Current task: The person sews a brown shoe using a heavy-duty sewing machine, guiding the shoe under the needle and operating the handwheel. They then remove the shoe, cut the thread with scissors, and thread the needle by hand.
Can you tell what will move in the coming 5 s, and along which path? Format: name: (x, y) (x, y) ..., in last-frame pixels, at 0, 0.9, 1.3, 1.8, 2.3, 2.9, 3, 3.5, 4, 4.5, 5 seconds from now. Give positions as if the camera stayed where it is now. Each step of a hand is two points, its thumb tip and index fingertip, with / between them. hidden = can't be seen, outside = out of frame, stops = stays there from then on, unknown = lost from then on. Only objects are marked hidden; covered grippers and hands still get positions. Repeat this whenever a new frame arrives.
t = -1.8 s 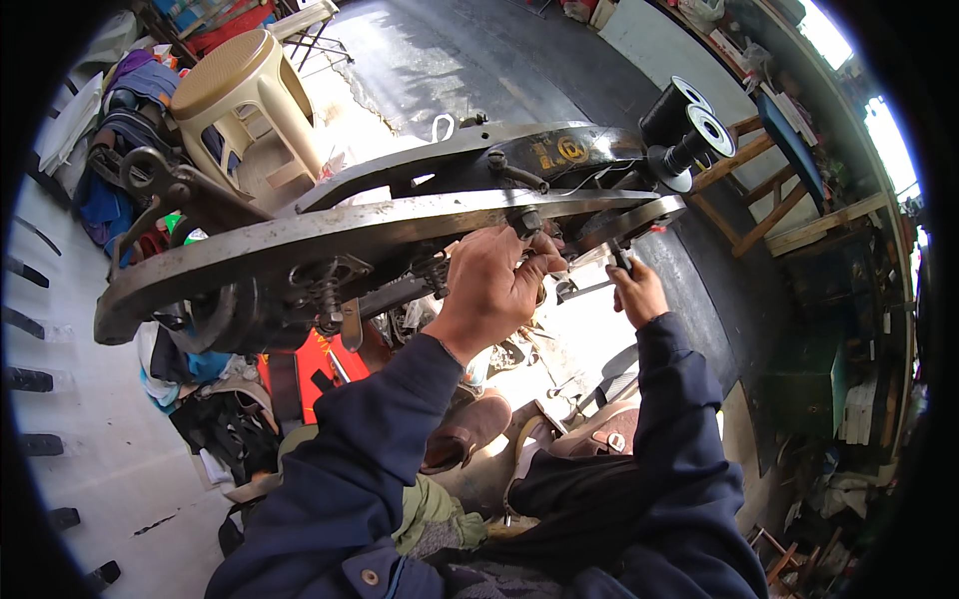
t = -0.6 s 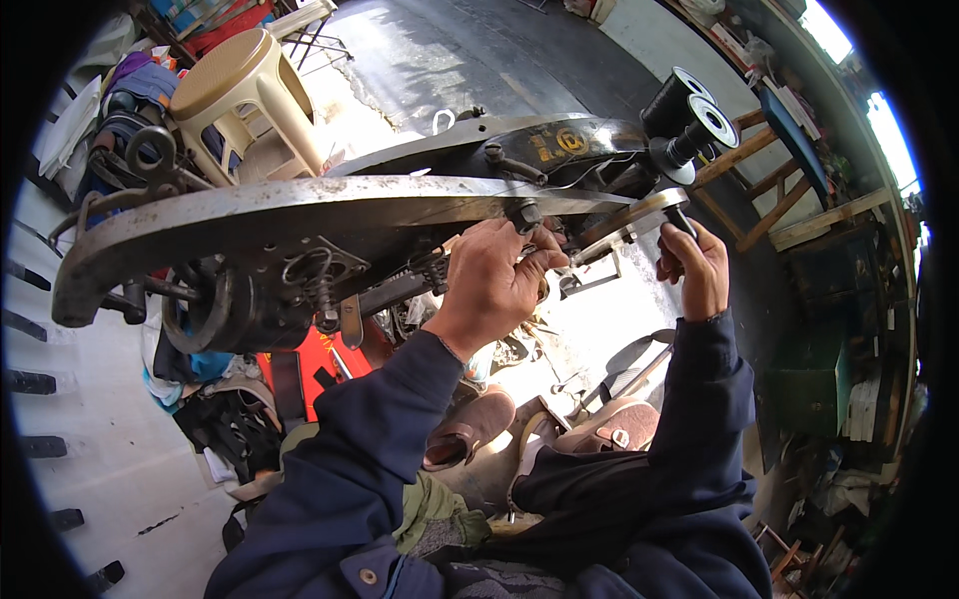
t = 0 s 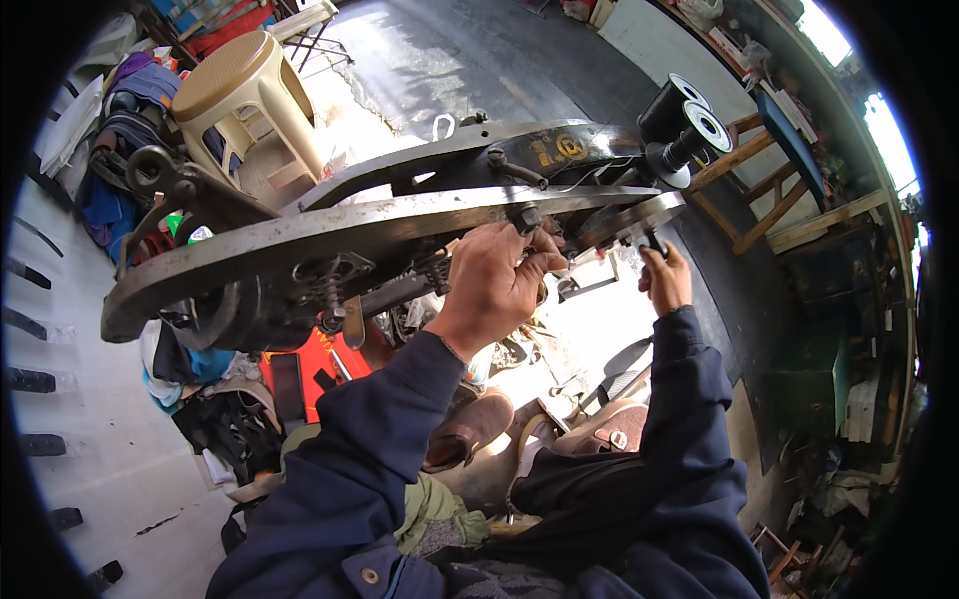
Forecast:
right hand: (638, 246)/(637, 258) (662, 233)/(656, 242) (658, 239)/(653, 252) (665, 230)/(658, 244) (662, 232)/(655, 242) (609, 262)/(611, 270) (576, 282)/(583, 292) (569, 283)/(576, 293) (573, 276)/(580, 289) (600, 265)/(603, 275) (622, 250)/(623, 265)

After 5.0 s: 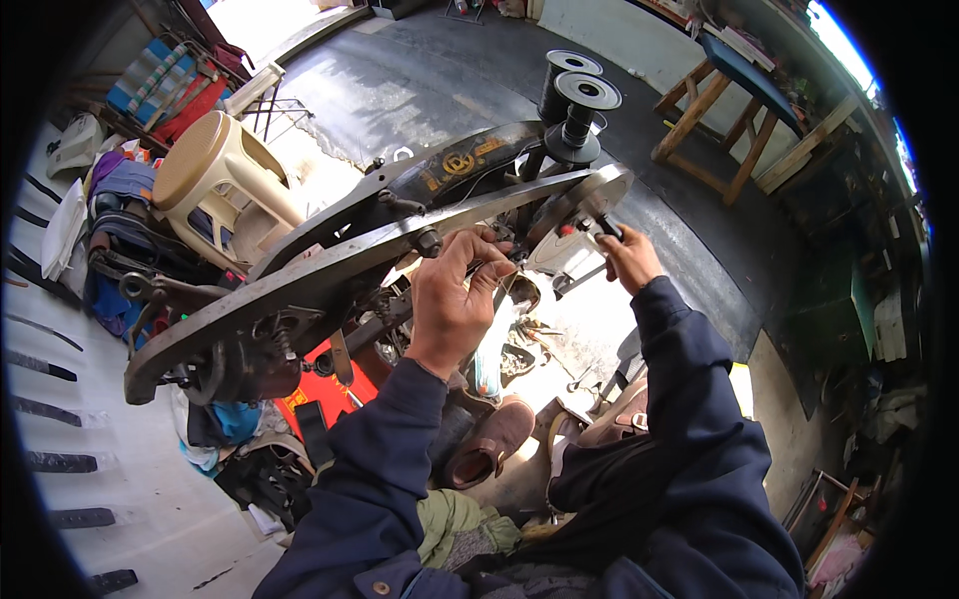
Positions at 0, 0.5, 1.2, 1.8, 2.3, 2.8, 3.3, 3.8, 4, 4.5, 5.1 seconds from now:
small metal bobbin with thread: hidden hidden hidden (518, 260) (523, 261) (514, 261) (513, 273) hidden hidden hidden (501, 448)
left hand: (500, 257)/(496, 261) (501, 258)/(496, 262) (498, 257)/(494, 261) (498, 258)/(497, 262) (503, 258)/(501, 260) (500, 258)/(495, 263) (498, 262)/(492, 266) (458, 349)/(459, 360) (433, 367)/(426, 379) (402, 429)/(397, 401) (462, 451)/(463, 444)
right hand: (594, 234)/(600, 249) (607, 219)/(607, 237) (599, 219)/(584, 243) (530, 255)/(516, 274) (537, 248)/(517, 278) (529, 245)/(504, 284) (517, 275)/(503, 311) (502, 382)/(502, 401) (486, 441)/(490, 445) (528, 418)/(524, 425) (503, 451)/(498, 456)

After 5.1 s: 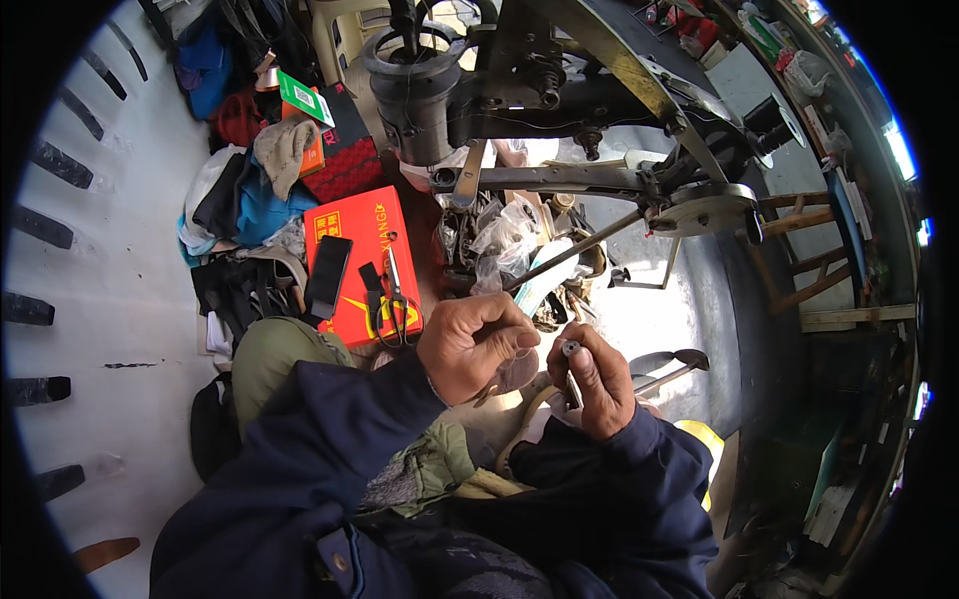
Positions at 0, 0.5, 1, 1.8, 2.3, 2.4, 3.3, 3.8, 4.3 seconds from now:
small metal bobbin with thread: (571, 349) (537, 353) (534, 341) (540, 337) (533, 345) (535, 344) (556, 343) stops
left hand: (531, 334)/(532, 329) (490, 289)/(492, 316) (497, 295)/(489, 317) (517, 332)/(533, 316) (517, 322)/(511, 323) (513, 310)/(510, 314) (540, 345)/(543, 330) (539, 340)/(539, 330) (533, 337)/(544, 329)
right hand: (581, 349)/(554, 360) (540, 348)/(523, 361) (536, 351)/(519, 342) (541, 352)/(534, 335) (534, 359)/(529, 341) (536, 359)/(532, 341) (555, 352)/(549, 336) (558, 351)/(554, 340) (555, 353)/(555, 329)

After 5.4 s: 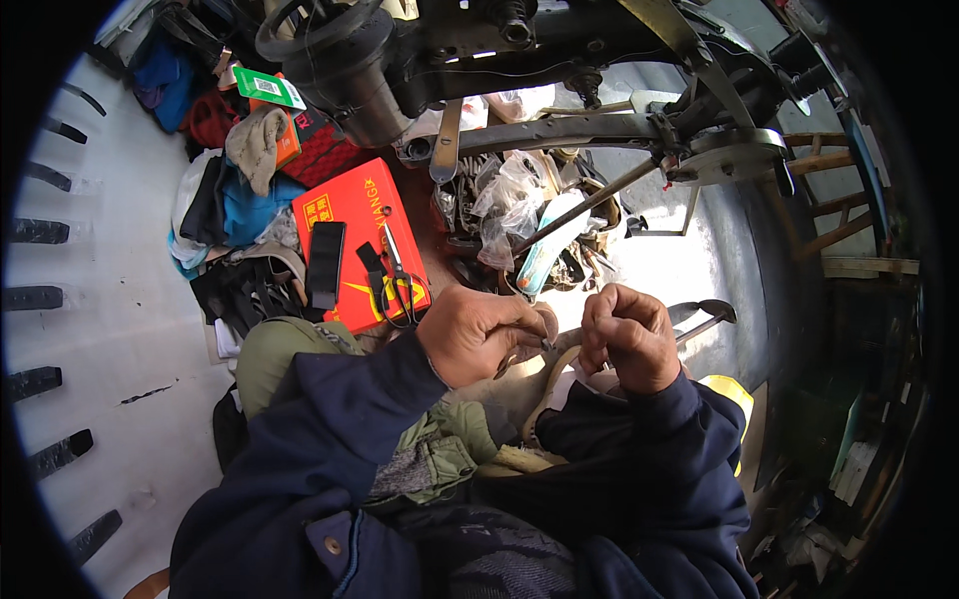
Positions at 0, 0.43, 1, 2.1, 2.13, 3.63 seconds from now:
small metal bobbin with thread: (545, 343) (536, 334) (539, 359) (545, 323) stops
left hand: (532, 337)/(542, 331) (521, 324)/(530, 325) (525, 349)/(533, 345) (520, 306)/(515, 305) (516, 302)/(512, 302) (532, 323)/(541, 312)
right hand: (593, 330)/(594, 337) (547, 350)/(551, 339) (549, 363)/(559, 364) (546, 330)/(552, 330) (546, 331)/(552, 330) (555, 334)/(554, 328)

